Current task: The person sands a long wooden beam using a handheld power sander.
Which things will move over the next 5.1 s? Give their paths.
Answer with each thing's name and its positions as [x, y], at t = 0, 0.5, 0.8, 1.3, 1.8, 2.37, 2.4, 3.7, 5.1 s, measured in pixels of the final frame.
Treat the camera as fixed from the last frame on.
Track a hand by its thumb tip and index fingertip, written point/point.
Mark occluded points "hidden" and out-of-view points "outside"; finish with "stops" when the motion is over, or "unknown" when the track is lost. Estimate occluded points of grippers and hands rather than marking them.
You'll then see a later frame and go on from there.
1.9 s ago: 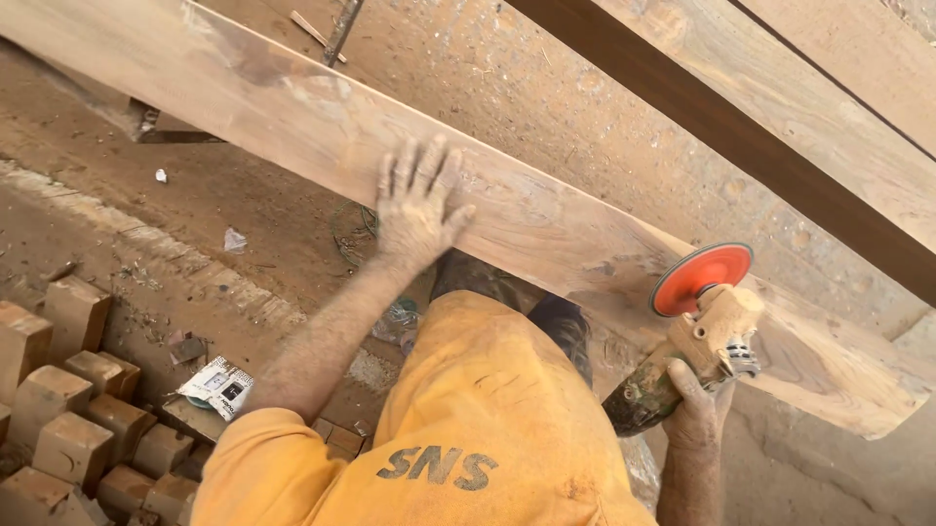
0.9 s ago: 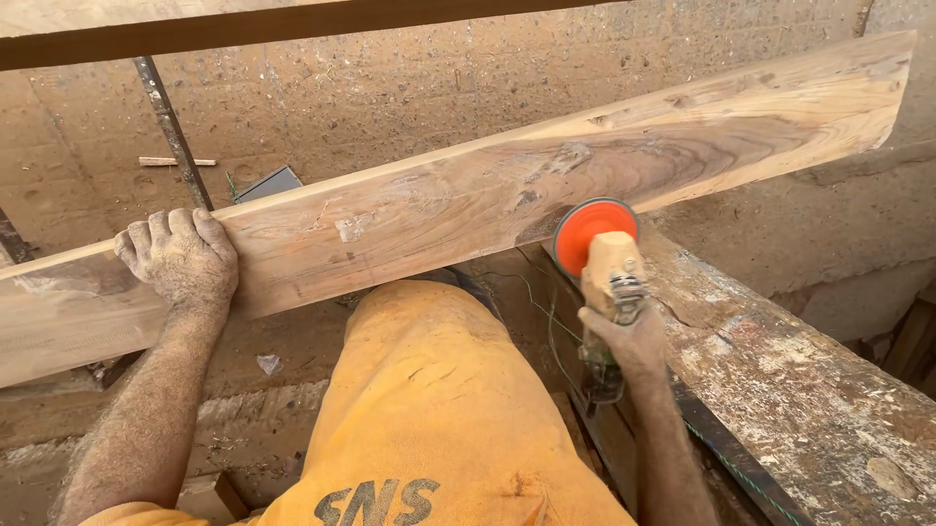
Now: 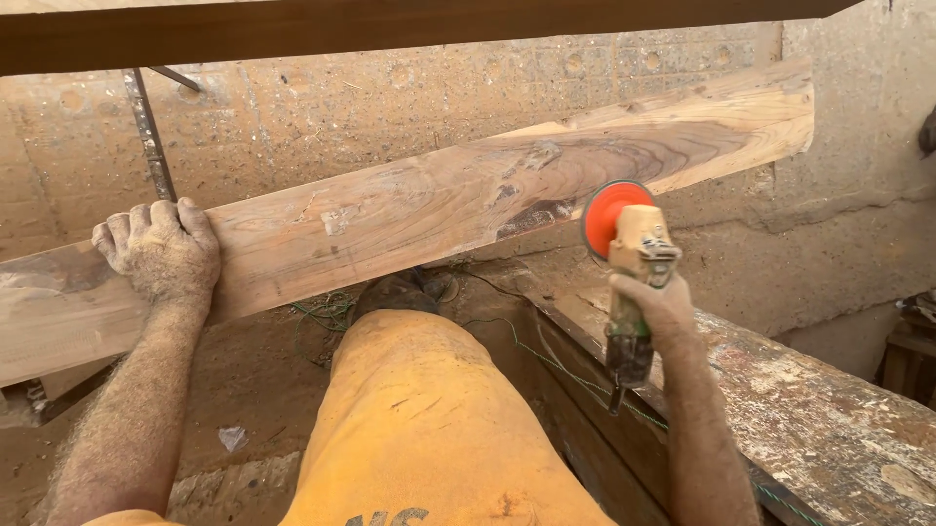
handheld power sander with orange disc: [635, 269] [514, 312] [564, 286] [500, 309] [582, 264] [531, 285] [513, 295] [452, 315] [576, 270]
right hand: [611, 286]/[629, 277] [503, 334]/[533, 307] [542, 304]/[568, 288] [474, 326]/[506, 312] [551, 274]/[572, 270] [501, 304]/[533, 294] [482, 312]/[518, 299] [438, 336]/[476, 316] [547, 283]/[574, 281]

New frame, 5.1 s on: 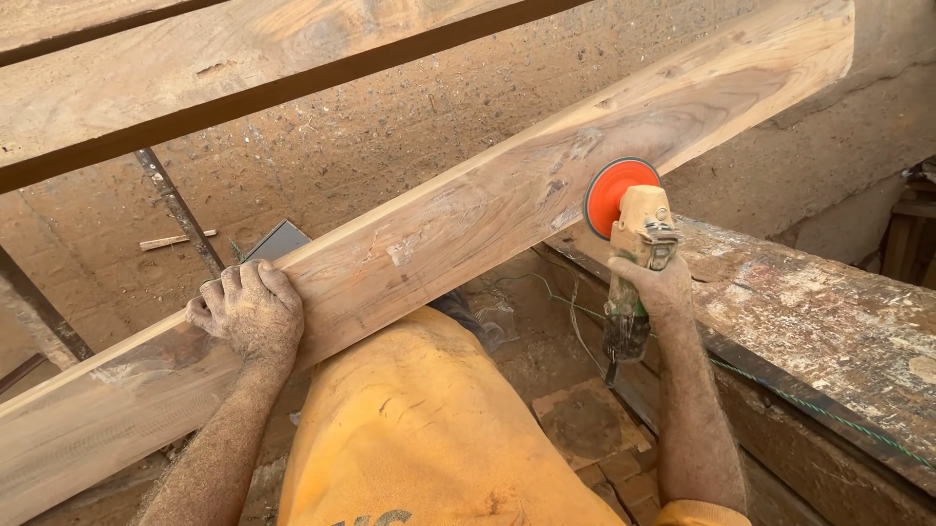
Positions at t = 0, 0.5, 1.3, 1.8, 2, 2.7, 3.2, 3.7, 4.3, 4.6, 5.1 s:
handheld power sander with orange disc: [636, 247] [610, 265] [571, 296] [623, 235] [598, 245] [648, 172] [597, 220] [664, 171] [623, 210] [636, 214] [583, 249]
right hand: [612, 266]/[633, 255] [588, 288]/[611, 274] [557, 317]/[587, 293] [595, 263]/[618, 248] [583, 271]/[609, 251] [622, 199]/[640, 190] [580, 248]/[610, 227] [640, 189]/[656, 182] [600, 236]/[618, 225] [619, 235]/[638, 226] [569, 276]/[600, 251]

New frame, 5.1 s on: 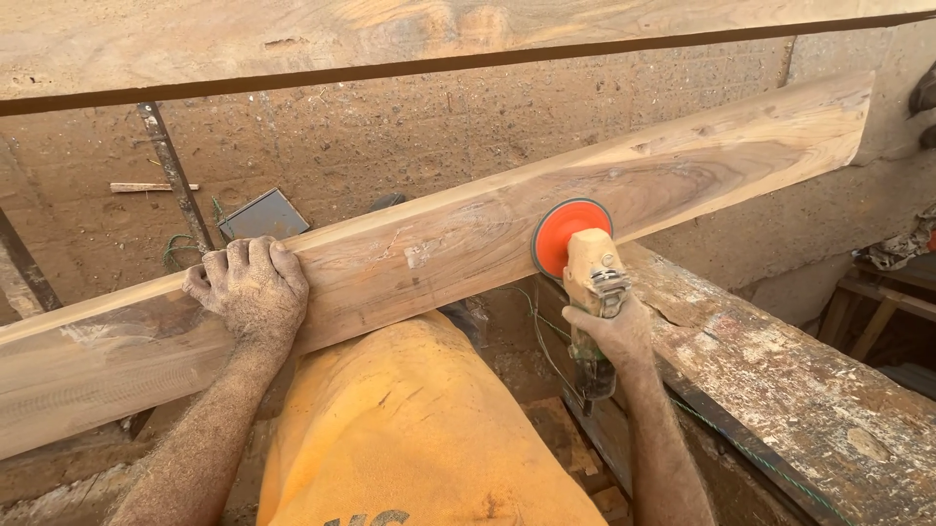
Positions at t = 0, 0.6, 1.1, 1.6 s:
handheld power sander with orange disc: [589, 285] [586, 284] [572, 309] [593, 295]
right hand: [573, 309]/[604, 289] [569, 308]/[595, 292] [558, 331]/[589, 312] [576, 316]/[604, 301]

